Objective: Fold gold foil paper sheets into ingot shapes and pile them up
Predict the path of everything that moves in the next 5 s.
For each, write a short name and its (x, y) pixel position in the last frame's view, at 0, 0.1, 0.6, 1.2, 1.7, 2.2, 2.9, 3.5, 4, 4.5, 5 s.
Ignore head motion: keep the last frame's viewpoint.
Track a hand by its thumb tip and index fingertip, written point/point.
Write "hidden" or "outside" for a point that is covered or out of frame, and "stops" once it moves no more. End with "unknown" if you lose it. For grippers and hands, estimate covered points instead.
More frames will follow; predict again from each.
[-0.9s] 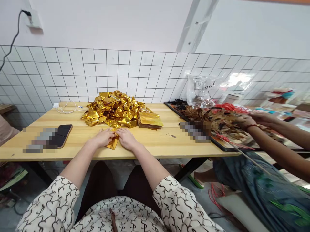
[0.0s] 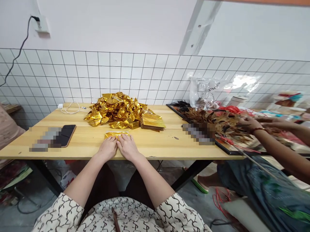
left hand: (117, 143)/(119, 140) (116, 144)/(118, 139) (119, 144)/(118, 136) (120, 144)/(112, 134) (120, 141)/(115, 134) unknown
right hand: (117, 141)/(116, 138) (115, 141)/(115, 137) (115, 142)/(117, 136) (122, 142)/(125, 136) (122, 142)/(124, 136) (110, 137)/(111, 133) (121, 138)/(123, 132) (125, 136)/(123, 134) (125, 136)/(124, 130) (126, 135)/(124, 132) (127, 135)/(125, 135)

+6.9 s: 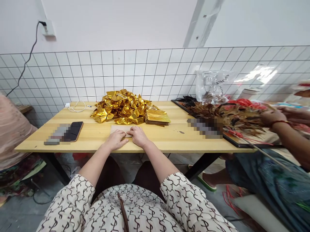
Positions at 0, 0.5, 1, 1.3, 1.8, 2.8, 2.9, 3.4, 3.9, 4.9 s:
left hand: (127, 140)/(126, 139) (125, 139)/(128, 136) (123, 138)/(125, 137) (122, 138)/(119, 136) (122, 141)/(118, 140) (127, 146)/(128, 135) (128, 146)/(125, 135) (122, 145)/(115, 135) (125, 139)/(123, 141) (116, 134)/(118, 136)
right hand: (129, 135)/(125, 134) (120, 134)/(118, 132) (120, 135)/(119, 135) (126, 136)/(126, 133) (129, 140)/(129, 135) (118, 139)/(120, 135) (120, 140)/(122, 135) (127, 141)/(129, 135) (127, 141)/(129, 135) (132, 132)/(130, 129)

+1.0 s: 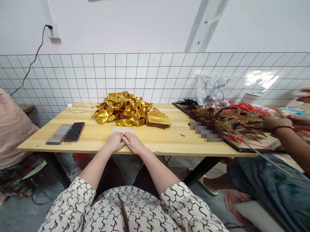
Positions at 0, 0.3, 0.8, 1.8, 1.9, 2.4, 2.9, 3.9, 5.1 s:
left hand: (124, 140)/(125, 138) (123, 140)/(120, 138) (123, 142)/(118, 141) (128, 148)/(129, 137) (128, 147)/(126, 137) (123, 147)/(116, 136) (125, 141)/(124, 142) (117, 136)/(118, 137) (122, 138)/(122, 138)
right hand: (121, 137)/(120, 136) (127, 138)/(127, 135) (130, 142)/(130, 137) (119, 141)/(121, 136) (121, 141)/(123, 136) (127, 142)/(129, 136) (128, 143)/(129, 137) (133, 134)/(131, 131) (125, 138)/(124, 138)

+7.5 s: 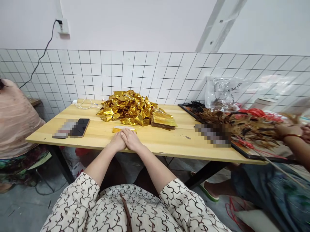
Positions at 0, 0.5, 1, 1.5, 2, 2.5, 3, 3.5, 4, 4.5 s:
left hand: (128, 140)/(131, 132) (128, 138)/(127, 132) (123, 138)/(119, 132) (121, 137)/(120, 135) (115, 135)/(118, 134) (115, 134)/(118, 135) (115, 133)/(117, 136) (116, 136)/(118, 133) (116, 135)/(116, 132) (115, 130)/(114, 132)
right hand: (120, 133)/(120, 132) (123, 134)/(123, 133) (126, 135)/(127, 132) (120, 135)/(121, 131) (120, 136)/(118, 136) (120, 136)/(118, 136) (118, 137)/(117, 136) (118, 134)/(117, 134) stops

